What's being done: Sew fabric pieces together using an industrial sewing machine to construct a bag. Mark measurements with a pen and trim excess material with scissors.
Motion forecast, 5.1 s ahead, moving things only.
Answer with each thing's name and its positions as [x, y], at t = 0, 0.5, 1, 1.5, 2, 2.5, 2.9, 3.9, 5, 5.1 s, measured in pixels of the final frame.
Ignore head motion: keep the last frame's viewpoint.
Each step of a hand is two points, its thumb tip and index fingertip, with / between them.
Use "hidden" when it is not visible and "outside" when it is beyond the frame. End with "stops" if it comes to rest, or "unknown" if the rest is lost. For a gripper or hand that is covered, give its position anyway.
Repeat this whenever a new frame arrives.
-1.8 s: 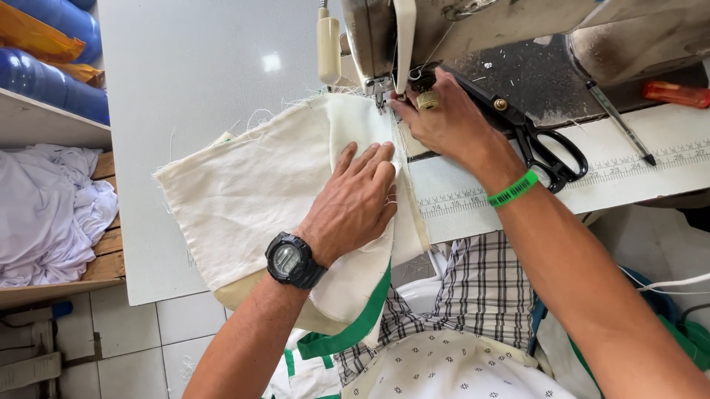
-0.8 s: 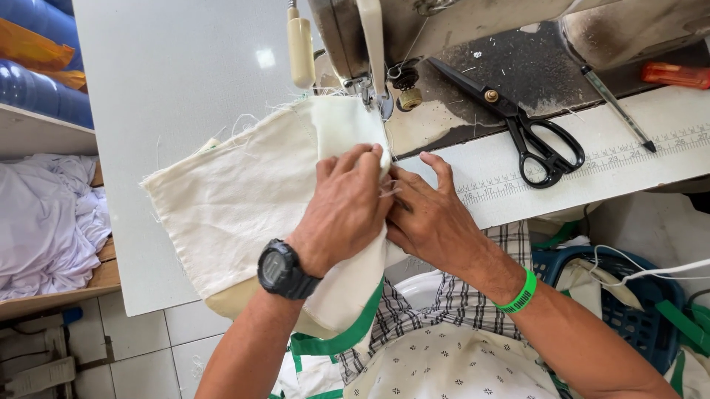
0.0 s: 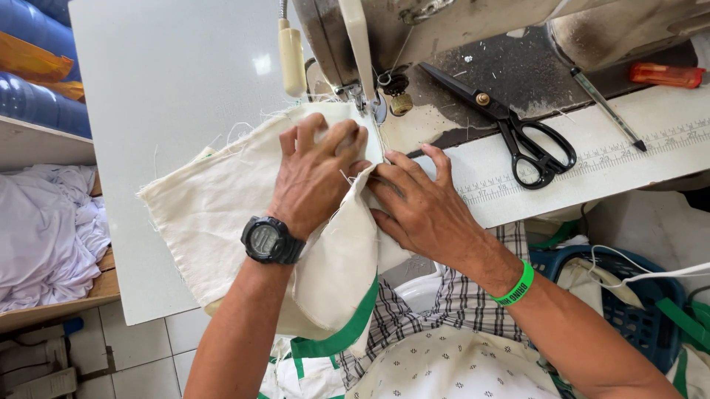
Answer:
black tailor scissors: [501, 116] [501, 116] [501, 116] [501, 116] [501, 116] [515, 117] [499, 115] [484, 112] [492, 89] [492, 89]
right hand: [369, 209]/[367, 184] [366, 214]/[362, 189] [365, 218]/[366, 194] [384, 214]/[377, 194] [391, 121]/[369, 103] [458, 90]/[443, 75] [388, 113]/[400, 106] [373, 108]/[377, 101] [376, 151]/[376, 147] [378, 155]/[379, 150]

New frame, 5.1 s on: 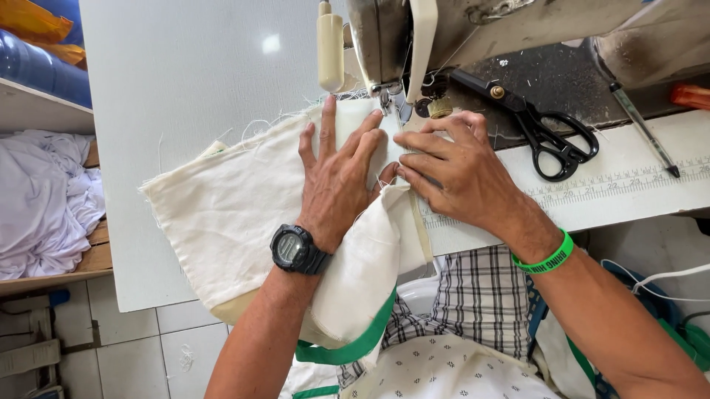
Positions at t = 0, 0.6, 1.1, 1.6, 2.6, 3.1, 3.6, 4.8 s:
cream and white fabric bag with green handles: [293, 218] [292, 214] [297, 214] [306, 223] [300, 225] [299, 216] [291, 207] [296, 208]
left hand: [396, 164]/[380, 142] [394, 163]/[381, 136] [387, 154]/[379, 130] [374, 328]/[316, 274] [375, 322]/[403, 307] [415, 332]/[430, 318] [417, 325]/[429, 318] [431, 331]/[433, 320]
right hand: [400, 168]/[402, 163] [402, 167]/[397, 156] [413, 168]/[401, 153] [425, 294]/[431, 253] [419, 303]/[413, 289] [430, 297]/[426, 305] [437, 314]/[432, 309] [437, 319]/[435, 326]

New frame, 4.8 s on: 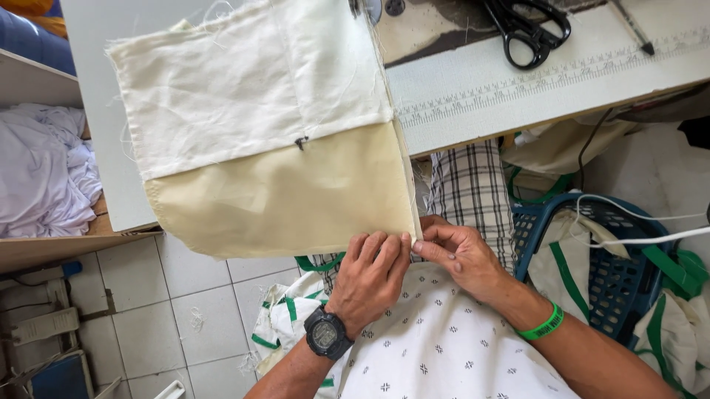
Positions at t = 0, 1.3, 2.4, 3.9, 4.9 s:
cream and white fabric bag with green handles: [268, 137] [267, 146] [260, 130] [224, 78] [239, 94]
left hand: [405, 248]/[407, 238] [387, 98]/[368, 56] outside outside [386, 178]/[385, 173]
right hand: [414, 244]/[413, 251] [412, 200]/[390, 192] [409, 160]/[384, 160] [385, 110]/[351, 106] [403, 195]/[396, 174]

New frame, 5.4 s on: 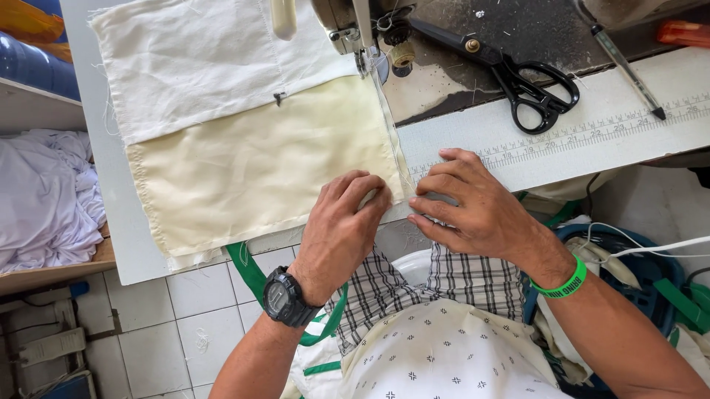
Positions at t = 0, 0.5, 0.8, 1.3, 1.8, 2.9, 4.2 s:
cream and white fabric bag with green handles: [251, 116] [255, 116] [257, 118] [255, 118] [250, 120] [258, 98] [239, 31]
left hand: [386, 202]/[391, 196] [387, 201]/[389, 199] [395, 203]/[396, 201] [397, 216]/[397, 213] [352, 64]/[353, 37] [352, 27]/outside unknown
right hand: [412, 215]/[407, 206] [406, 223]/[402, 206] [409, 221]/[404, 208] [411, 216]/[400, 191] [403, 208]/[411, 204] [398, 193]/[413, 183] [396, 135]/[393, 112]

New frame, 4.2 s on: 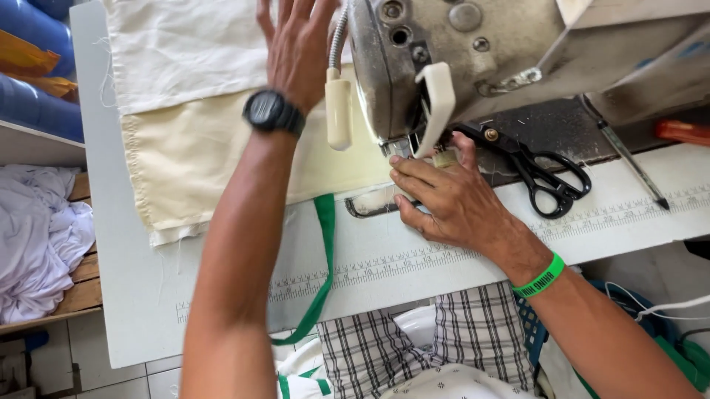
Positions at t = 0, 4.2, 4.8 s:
cream and white fabric bag with green handles: [246, 98] [128, 134] [164, 279]
black tailor scissors: [511, 149] [511, 149] [481, 187]
right hand: [396, 196]/[393, 174] [684, 177]/[672, 144] [506, 232]/[514, 182]

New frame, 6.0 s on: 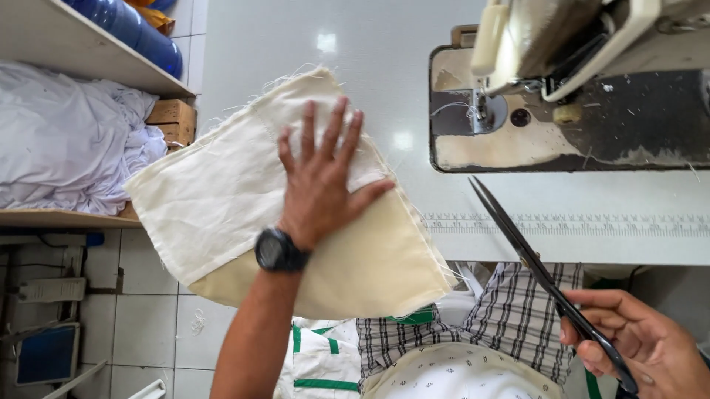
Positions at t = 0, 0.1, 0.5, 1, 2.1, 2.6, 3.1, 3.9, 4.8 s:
cream and white fabric bag with green handles: [294, 205] [294, 194] [300, 185] [315, 181] [336, 196] [348, 211] [345, 210] [369, 230] [379, 240]
black tailor scissors: [541, 277] [536, 280] [563, 328] [538, 309] [534, 294] [533, 294] [531, 294] [534, 297] [526, 289]
left hand: [395, 187]/[356, 111] [387, 169]/[351, 98] [415, 178]/[367, 121] [439, 221]/[385, 130] [467, 244]/[404, 153] [480, 252]/[421, 171] [441, 219]/[408, 153] [456, 228]/[420, 183] [442, 226]/[399, 161]
right hand: [586, 339]/[574, 293] [597, 317]/[570, 295] outside/[587, 343] [549, 372]/[547, 323] [549, 366]/[550, 322] [541, 360]/[544, 312] [547, 367]/[548, 319] [553, 370]/[553, 313] [543, 357]/[547, 310]

